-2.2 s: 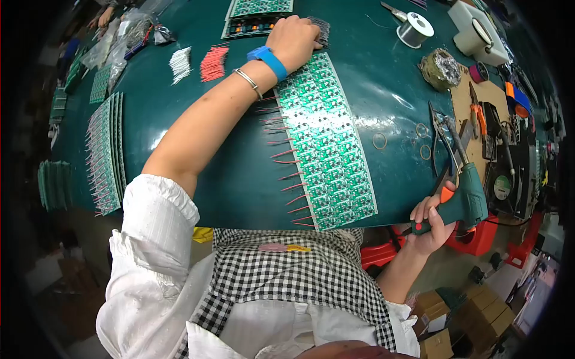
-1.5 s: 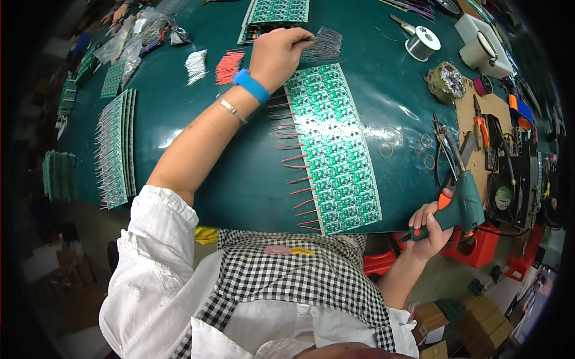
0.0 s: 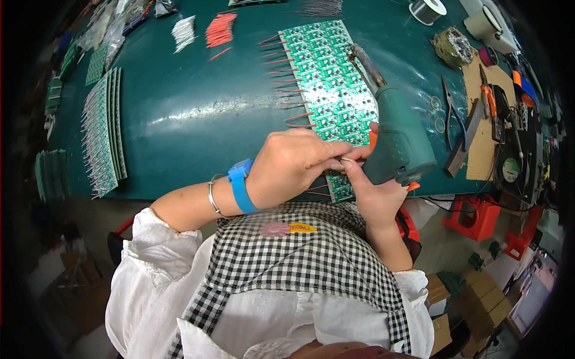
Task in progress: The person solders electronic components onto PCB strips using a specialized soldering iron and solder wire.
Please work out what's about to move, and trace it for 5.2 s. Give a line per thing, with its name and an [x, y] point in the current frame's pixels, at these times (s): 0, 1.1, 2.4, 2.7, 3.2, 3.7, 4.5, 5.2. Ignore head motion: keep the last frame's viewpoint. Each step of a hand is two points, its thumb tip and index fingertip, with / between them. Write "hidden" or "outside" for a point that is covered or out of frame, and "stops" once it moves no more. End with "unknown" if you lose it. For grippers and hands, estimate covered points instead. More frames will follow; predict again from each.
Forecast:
green soldering gun with orange trigger: [398, 130] [453, 155] [422, 221] [421, 222] [421, 226] [417, 225] [423, 220] [431, 218]
small bunch of grey wires: [345, 160] [327, 132] hidden hidden hidden hidden hidden hidden
left hand: [335, 160]/[347, 146] [327, 142]/[333, 140] [307, 161]/[317, 154] [305, 162]/[322, 156] [303, 167]/[321, 165] stops
right hand: [345, 163]/[373, 128] [399, 175]/[421, 142] [388, 251]/[397, 217] [386, 251]/[397, 219] [385, 257]/[395, 225] [381, 256]/[392, 228] [389, 254]/[399, 230] [399, 253]/[404, 221]

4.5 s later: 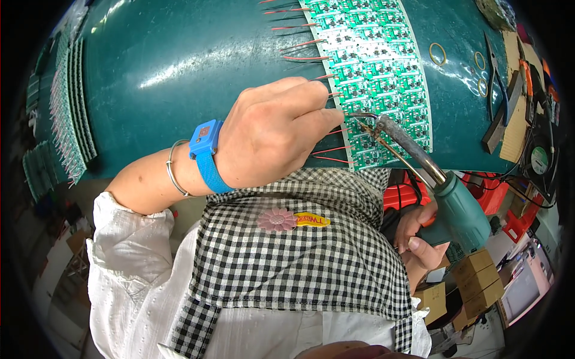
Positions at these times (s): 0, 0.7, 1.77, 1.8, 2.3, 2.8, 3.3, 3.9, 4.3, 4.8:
left hand: [312, 122]/[337, 116] [315, 120]/[339, 115] [312, 124]/[328, 120] [310, 133]/[327, 129] [315, 135]/[336, 128] [319, 135]/[340, 128] unknown
right hand: [414, 240]/[427, 210] [425, 240]/[435, 200] [420, 246]/[432, 205] [420, 247]/[431, 206] [412, 244]/[422, 213] [409, 243]/[422, 216] [414, 245]/[427, 211] [412, 243]/[427, 209] [417, 246]/[428, 204] [414, 246]/[425, 205]

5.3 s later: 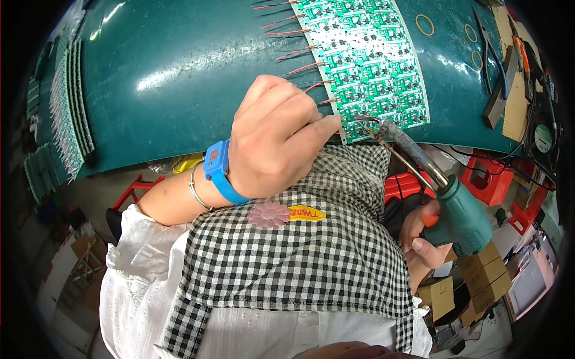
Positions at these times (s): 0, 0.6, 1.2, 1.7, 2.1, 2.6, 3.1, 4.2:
right hand: [418, 242]/[429, 201] [411, 238]/[423, 212] [420, 240]/[430, 198] [419, 241]/[430, 200] [420, 246]/[431, 207] [411, 247]/[420, 215] [409, 246]/[420, 220] [419, 247]/[428, 210]

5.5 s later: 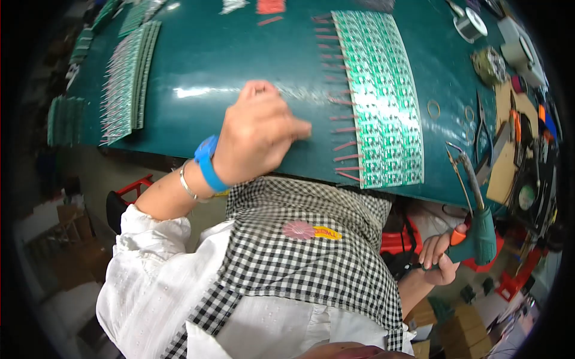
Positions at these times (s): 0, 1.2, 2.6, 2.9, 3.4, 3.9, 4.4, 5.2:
green soldering gun with orange trigger: [482, 232] [538, 183] [479, 128] [481, 123] [482, 122] [476, 127] [506, 123] [555, 213]
single grey wire: hidden [354, 16] [362, 67] [362, 62] [367, 63] [369, 66] hidden hidden
left hand: [294, 127]/[306, 126] [351, 16]/[348, 10] [357, 66]/[348, 66] [358, 61]/[347, 61] [361, 60]/[349, 61] [362, 62]/[353, 62] [366, 62]/[355, 62] [320, 60]/[313, 60]
right hand: [445, 256]/[461, 220] [514, 181]/[525, 166] [446, 185]/[450, 144] [449, 176]/[455, 145] [448, 177]/[454, 148] [445, 179]/[453, 152] [474, 177]/[471, 132] [529, 218]/[538, 197]

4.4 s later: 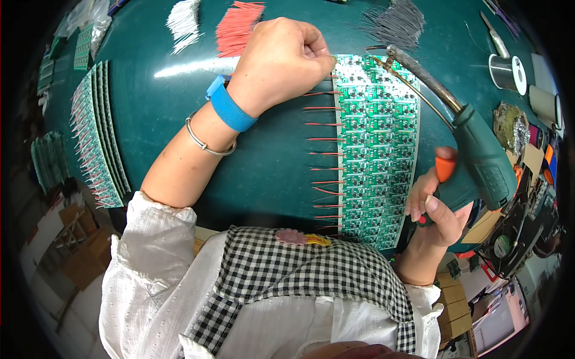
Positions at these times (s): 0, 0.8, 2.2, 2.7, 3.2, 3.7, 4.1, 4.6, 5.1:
green soldering gun with orange trigger: [479, 148] [519, 218] [517, 133] [517, 143] [505, 128] [456, 110] [440, 111] [449, 136] [432, 135]
small bunch of white wires: hidden hidden [175, 44] [215, 102] [299, 114] [360, 139] [357, 141] [305, 63] [308, 61]
left hand: [331, 56]/[318, 55] [277, 55]/[269, 54] [169, 48]/[168, 43] [223, 100]/[232, 90] [294, 121]/[308, 114] [361, 152]/[371, 146] [355, 148]/[365, 146] [298, 60]/[303, 52] [299, 64]/[301, 56]
right hand: [434, 197]/[440, 144] [490, 217]/[503, 197] [473, 174]/[481, 122] [471, 189]/[480, 133] [452, 185]/[464, 120] [387, 170]/[409, 104] [380, 175]/[398, 107] [408, 188]/[421, 137] [389, 189]/[404, 139]

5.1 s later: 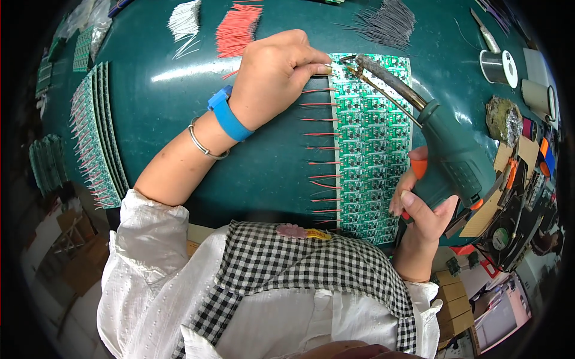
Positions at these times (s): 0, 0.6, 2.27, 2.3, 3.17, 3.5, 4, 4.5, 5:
green soldering gun with orange trigger: [447, 143] [443, 141] [461, 147] [461, 147] [442, 155] [439, 154] [453, 155] [459, 166] [440, 170]
small bunch of white wires: [332, 66] [331, 65] [331, 66] [331, 66] [334, 80] [334, 79] [334, 78] [331, 83] [336, 94]
left hand: [322, 68]/[325, 60] [319, 67]/[322, 62] [321, 64]/[329, 59] [321, 64]/[329, 59] [323, 79]/[330, 74] [325, 79]/[331, 74] [327, 79]/[332, 74] [315, 80]/[321, 82] [321, 95]/[330, 93]
right hand: [404, 193]/[420, 145] [405, 188]/[416, 159] [418, 194]/[426, 146] [419, 195]/[427, 145] [401, 203]/[414, 159] [402, 197]/[413, 173] [409, 204]/[417, 162] [414, 210]/[425, 169] [397, 215]/[408, 176]

